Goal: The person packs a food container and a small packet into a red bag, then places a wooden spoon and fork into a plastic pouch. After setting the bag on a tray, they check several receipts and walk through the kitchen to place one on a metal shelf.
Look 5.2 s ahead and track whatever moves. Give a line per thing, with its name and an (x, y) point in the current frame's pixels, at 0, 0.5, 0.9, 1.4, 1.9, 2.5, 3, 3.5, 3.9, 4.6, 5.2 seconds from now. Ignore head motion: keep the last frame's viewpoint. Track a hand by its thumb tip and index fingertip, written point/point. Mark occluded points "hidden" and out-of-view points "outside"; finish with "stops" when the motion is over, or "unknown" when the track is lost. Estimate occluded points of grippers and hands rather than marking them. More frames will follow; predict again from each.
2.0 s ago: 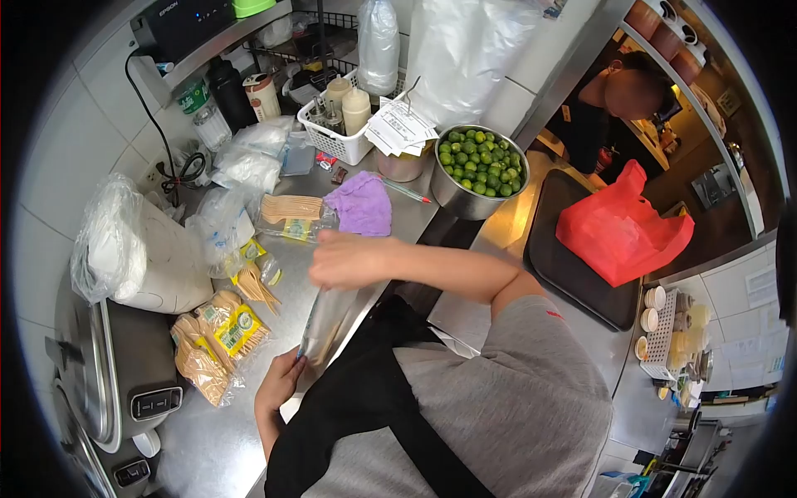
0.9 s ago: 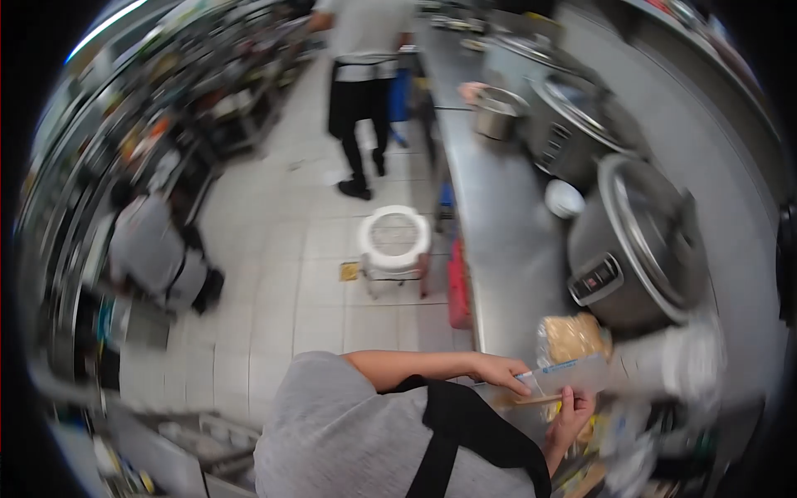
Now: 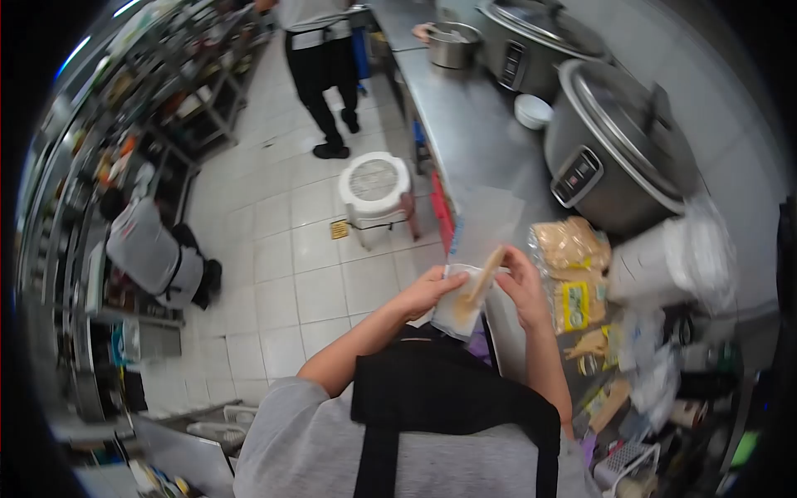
clear plastic pouch with napkin: (476, 259) (502, 258) (510, 245) (500, 260) (494, 269) (501, 268) (556, 300) (561, 350) (562, 321) (510, 260) (500, 261)
wooden spoon and fork: (478, 284) (509, 287) (518, 274) hidden hidden hidden hidden hidden hidden hidden hidden
left hand: (469, 276)/(481, 279) (490, 275)/(497, 278) (504, 260)/(508, 255) (478, 296)/(480, 290) (473, 273)/(469, 279) (503, 280)/(509, 281) (552, 298)/(549, 304) (564, 346)/(556, 347) (563, 314)/(551, 324) (499, 253)/(505, 279) (494, 258)/(503, 276)
right hand: (497, 272)/(496, 250) (522, 253)/(522, 257) (527, 243)/(528, 241) (499, 305)/(500, 298) (509, 286)/(508, 290) (514, 291)/(513, 293) (557, 312)/(573, 306) (572, 360)/(565, 366) (584, 335)/(582, 333) (722, 200)/(725, 196) unknown

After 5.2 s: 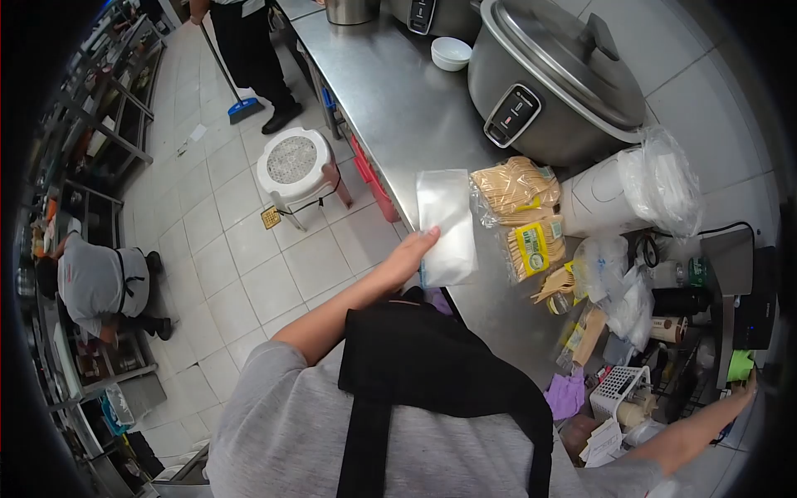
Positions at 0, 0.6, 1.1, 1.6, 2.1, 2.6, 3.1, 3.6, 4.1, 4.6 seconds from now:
clear plastic pouch with napkin: (446, 227) (434, 215) (443, 217) (482, 235) (488, 255) (487, 259) (481, 264) (476, 261) (489, 248) (486, 261)
left hand: (438, 227)/(452, 241) (427, 215)/(436, 222) (443, 212)/(446, 223) (503, 234)/(506, 244) (514, 248)/(514, 256) (515, 253)/(512, 260) (503, 244)/(505, 268) (500, 246)/(500, 267) (527, 293)/(525, 295) (525, 300)/(525, 290)
right hand: (745, 378)/(744, 382) (746, 377)/(740, 386) (709, 382)/(711, 377) (516, 259)/(554, 243) (533, 270)/(562, 258) (536, 275)/(533, 268) (527, 267)/(545, 246) (515, 267)/(546, 243) (541, 293)/(540, 292) (539, 313)/(530, 317)

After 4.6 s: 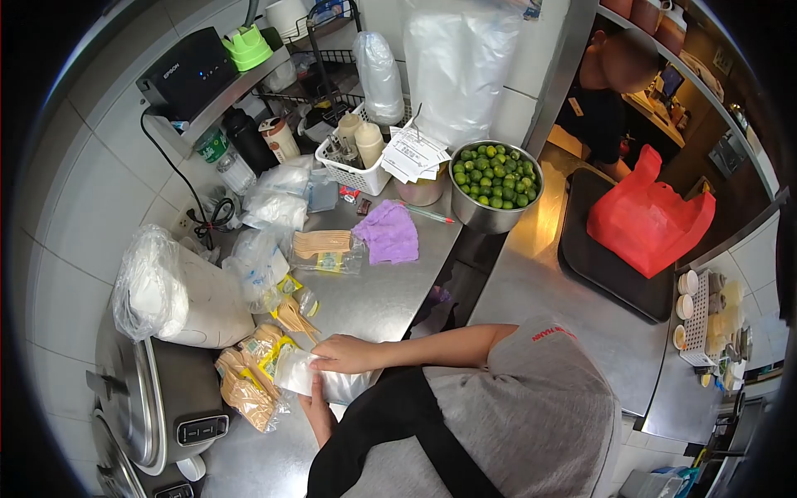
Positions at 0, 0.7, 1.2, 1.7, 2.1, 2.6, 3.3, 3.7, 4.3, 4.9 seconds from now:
clear plastic pouch with napkin: (318, 376) (327, 359) (361, 323) (313, 186) stops
left hand: (314, 375)/(310, 367) (269, 380)/(287, 384) (306, 381)/(313, 373) (316, 386)/(320, 377) (325, 393)/(329, 385) (320, 410)/(322, 401) (323, 376)/(326, 367) (319, 409)/(316, 398) (326, 464)/(321, 457) (327, 467)/(316, 459)
right hand: (313, 366)/(325, 361) (337, 356)/(348, 358) (373, 337)/(384, 338) (336, 152)/(349, 146) (384, 241)/(383, 232) (341, 263)/(346, 263) (350, 348)/(357, 342) (303, 370)/(311, 369) (299, 452)/(302, 449) (330, 431)/(323, 431)

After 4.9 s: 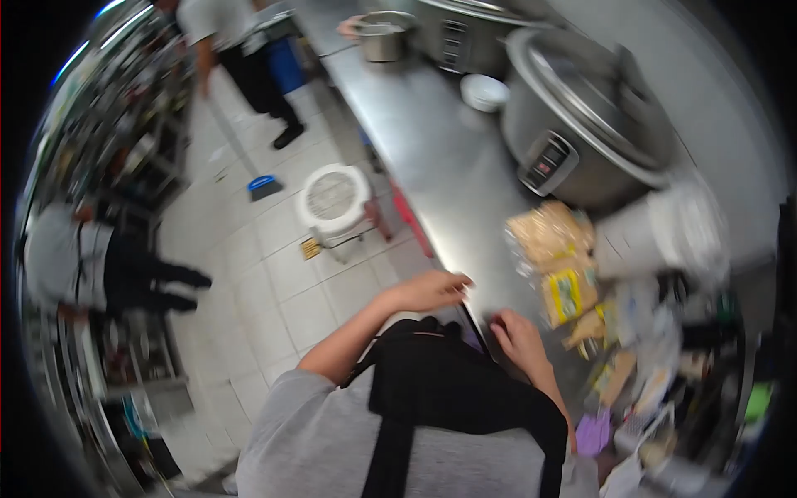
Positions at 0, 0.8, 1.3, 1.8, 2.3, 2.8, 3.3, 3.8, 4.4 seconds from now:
clear plastic pouch with blue print: hidden hidden hidden hidden hidden hidden (635, 348) (569, 324) (541, 311)
clear plastic pouches: hidden hidden hidden hidden hidden hidden hidden (603, 334) (562, 314)
left hand: (462, 300)/(470, 285) (525, 324)/(542, 311) (527, 346)/(538, 336) (512, 343)/(522, 335) (543, 356)/(552, 350) (523, 356)/(536, 350) (520, 354)/(532, 348) (534, 328)/(535, 328) (522, 311)/(521, 315)
right hand: (496, 328)/(498, 319) (650, 422)/(646, 420) (630, 375)/(631, 372) (629, 340)/(632, 339) (590, 441)/(595, 442) (625, 333)/(628, 336) (650, 376)/(647, 376) (553, 357)/(556, 355) (563, 342)/(590, 317)

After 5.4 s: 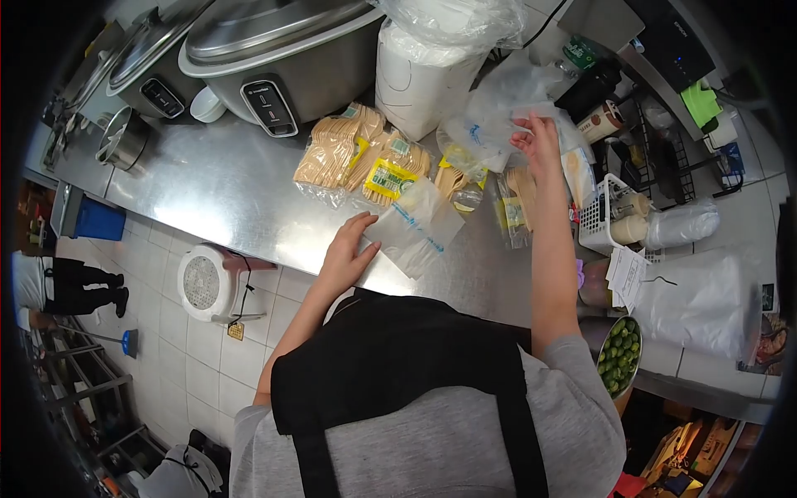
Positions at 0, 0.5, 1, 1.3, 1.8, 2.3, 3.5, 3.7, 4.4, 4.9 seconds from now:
clear plastic pouch with blue print: (415, 227) (420, 225) (413, 225) (377, 218) (341, 233) (364, 257) (309, 198) (296, 190) (358, 200) (364, 192)
clear plastic pouches: (517, 97) (514, 78) stops
left hand: (378, 246)/(376, 218) (380, 231)/(379, 206) (386, 223)/(385, 199) (348, 217)/(344, 197) (294, 241)/(284, 223) (362, 252)/(348, 211) (264, 204)/(289, 168) (285, 252)/(303, 212) (352, 268)/(361, 228) (377, 270)/(386, 246)
right hand: (529, 114)/(525, 114) (585, 250)/(588, 252) (573, 259)/(574, 258) (554, 218)/(557, 214) (368, 231)/(369, 235) (372, 261)/(378, 256) (377, 189)/(372, 172) (363, 208)/(361, 191) (512, 170)/(515, 176) (554, 89)/(556, 84)

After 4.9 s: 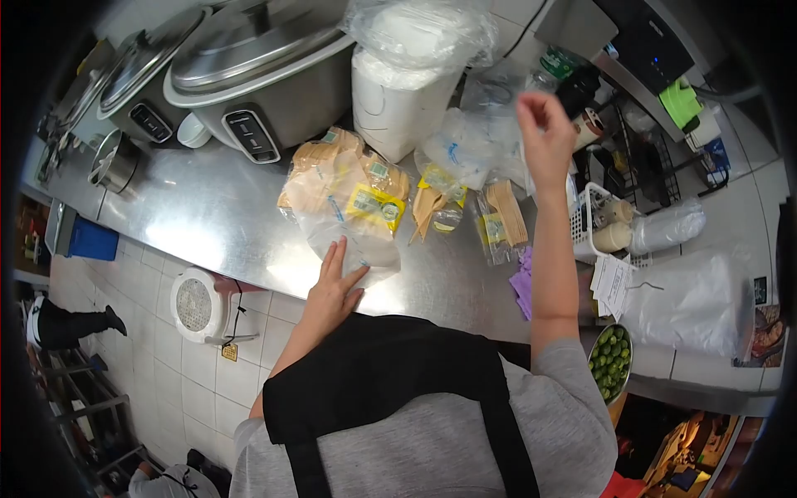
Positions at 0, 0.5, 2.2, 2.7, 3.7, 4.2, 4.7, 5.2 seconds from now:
clear plastic pouch with blue print: (342, 218) (328, 228) (319, 231) (313, 242) (360, 235) (342, 261) (347, 261) (355, 260)
white paper napkin: hidden (413, 30) (409, 36) (377, 138) (365, 252) (328, 254) (322, 260) (332, 268)
left hand: (359, 293)/(367, 269) (334, 304)/(333, 274) (330, 299)/(326, 267) (319, 271)/(315, 240) (405, 291)/(423, 265) (401, 313)/(414, 286) (310, 275)/(313, 269) (318, 273)/(320, 268)
right hand: (523, 105)/(526, 100) (432, 36)/(436, 32) (430, 31)/(432, 30) (428, 138)/(434, 117) (392, 269)/(381, 245) (349, 253)/(343, 235) (338, 265)/(334, 241) (428, 248)/(427, 242)

